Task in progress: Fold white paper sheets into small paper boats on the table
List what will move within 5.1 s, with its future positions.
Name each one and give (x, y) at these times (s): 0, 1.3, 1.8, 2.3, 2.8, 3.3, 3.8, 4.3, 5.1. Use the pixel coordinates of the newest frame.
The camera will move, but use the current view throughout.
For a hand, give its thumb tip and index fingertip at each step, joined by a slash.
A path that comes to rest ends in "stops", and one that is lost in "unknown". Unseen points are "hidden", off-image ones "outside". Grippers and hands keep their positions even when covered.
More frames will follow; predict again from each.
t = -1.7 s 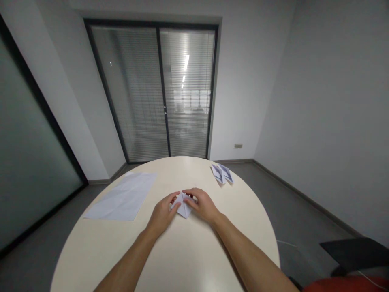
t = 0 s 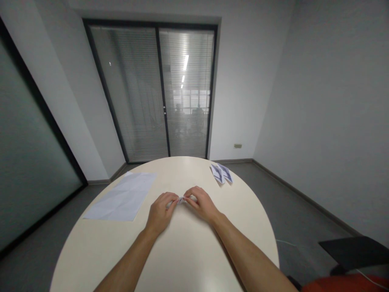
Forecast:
white paper boat: (181, 200) (178, 194) (178, 194) (178, 202) (180, 201) (182, 203) (180, 203) (180, 201) (188, 190)
left hand: (177, 200)/(179, 202) (162, 191)/(162, 192) (161, 191)/(159, 191) (162, 200)/(162, 197) (173, 206)/(179, 197) (180, 212)/(180, 200) (174, 208)/(177, 200) (171, 207)/(173, 199) (170, 206)/(166, 195)
right hand: (185, 199)/(185, 199) (196, 190)/(192, 183) (199, 190)/(194, 188) (198, 196)/(193, 194) (197, 196)/(194, 196) (187, 203)/(182, 196) (188, 206)/(183, 202) (189, 205)/(187, 196) (201, 196)/(194, 189)

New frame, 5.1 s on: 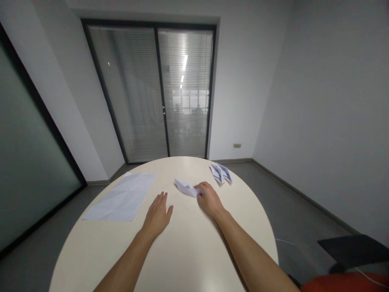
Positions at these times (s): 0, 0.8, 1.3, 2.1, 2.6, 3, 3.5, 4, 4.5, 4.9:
white paper boat: (188, 189) (186, 184) (199, 177) (208, 169) (210, 173) stops
creased white paper sheet: (123, 196) (123, 196) (123, 196) (123, 196) (123, 196) (139, 199) (174, 204) (184, 222) (190, 231) (188, 230)
left hand: (170, 206)/(166, 194) (170, 205)/(167, 195) (171, 205)/(167, 195) (171, 205)/(167, 194) (164, 203)/(159, 194) (171, 202)/(164, 197) (182, 206)/(186, 206) (179, 213)/(180, 205) (178, 211)/(178, 200) (175, 210)/(173, 199)
right hand: (201, 195)/(194, 188) (201, 193)/(193, 190) (208, 185)/(204, 186) (212, 179)/(209, 177) (200, 189)/(199, 185) (198, 192)/(195, 191) (186, 204)/(183, 197) (190, 197)/(188, 197) (182, 214)/(179, 198) (190, 201)/(192, 190)

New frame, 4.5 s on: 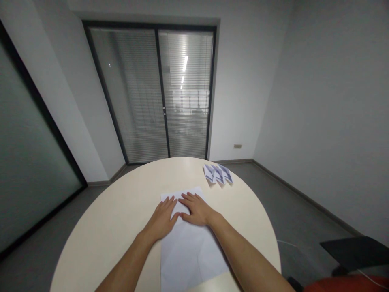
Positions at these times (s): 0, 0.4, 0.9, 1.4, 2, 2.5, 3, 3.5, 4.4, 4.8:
creased white paper sheet: (189, 233) (187, 232) (187, 218) (182, 212) (180, 205) (180, 203) (180, 203) (181, 202) (183, 213) (178, 211)
left hand: (178, 213)/(178, 201) (174, 211)/(172, 200) (182, 216)/(180, 202) (174, 208)/(176, 199) (175, 209)/(175, 199) (175, 211)/(175, 200) (173, 209)/(173, 200) (172, 208)/(173, 199) (178, 215)/(177, 201) (172, 209)/(170, 199)
right hand: (181, 216)/(178, 200) (189, 203)/(191, 191) (186, 205)/(189, 193) (180, 214)/(181, 199) (180, 212)/(180, 198) (183, 207)/(182, 196) (181, 212)/(181, 197) (182, 211)/(182, 198) (186, 206)/(186, 194) (182, 216)/(179, 203)

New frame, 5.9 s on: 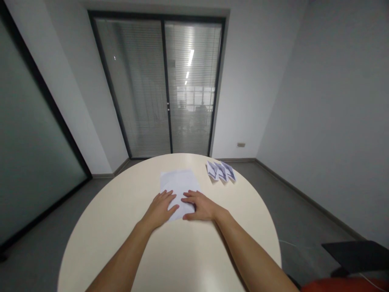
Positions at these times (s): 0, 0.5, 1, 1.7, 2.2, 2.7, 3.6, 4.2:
left hand: (177, 206)/(176, 196) (180, 215)/(182, 202) (178, 212)/(181, 209) (173, 199)/(174, 203) (167, 193)/(165, 186) (163, 189)/(158, 181) stops
right hand: (184, 222)/(181, 199) (185, 215)/(183, 198) (186, 210)/(184, 198) (196, 201)/(195, 200) (198, 191)/(201, 195) (198, 190)/(202, 191) (201, 191)/(200, 183) (201, 190)/(200, 183)

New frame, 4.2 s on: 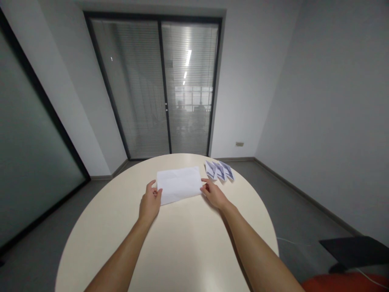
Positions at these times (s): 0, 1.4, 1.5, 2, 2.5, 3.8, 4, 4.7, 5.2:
creased white paper sheet: (179, 185) (184, 201) (184, 202) (184, 203) (184, 202) (184, 202) (184, 201) (179, 193) (179, 190)
left hand: (160, 189)/(155, 181) (173, 205)/(175, 193) (175, 206)/(177, 195) (179, 209)/(182, 197) (178, 206)/(181, 197) (183, 219)/(184, 202) (182, 219)/(184, 204) (181, 206)/(181, 200) (180, 207)/(183, 200)
right hand: (202, 188)/(200, 181) (204, 189)/(202, 188) (202, 187)/(199, 184) (191, 199)/(189, 189) (187, 204)/(183, 195) unknown

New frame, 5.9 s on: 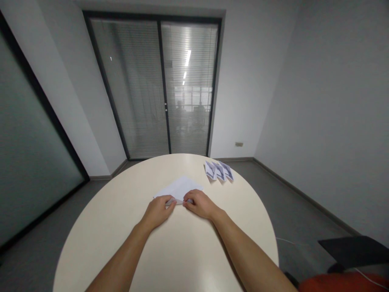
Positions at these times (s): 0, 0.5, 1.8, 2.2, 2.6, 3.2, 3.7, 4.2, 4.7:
creased white paper sheet: (179, 191) (182, 193) (180, 198) (179, 200) (179, 200) (179, 200) (180, 201) (180, 196) (180, 195)
left hand: (175, 202)/(175, 205) (171, 199)/(172, 192) (165, 200)/(171, 195) (175, 205)/(174, 196) (179, 209)/(176, 195) (171, 202)/(175, 196) (172, 204)/(175, 199) (176, 207)/(176, 206) (174, 204)/(175, 207)
right hand: (184, 204)/(184, 204) (184, 205)/(185, 207) (185, 216)/(178, 207) (183, 215)/(179, 200) (183, 214)/(182, 197) (186, 222)/(180, 202) (191, 226)/(184, 203) (189, 203)/(191, 209) (189, 196)/(191, 203)

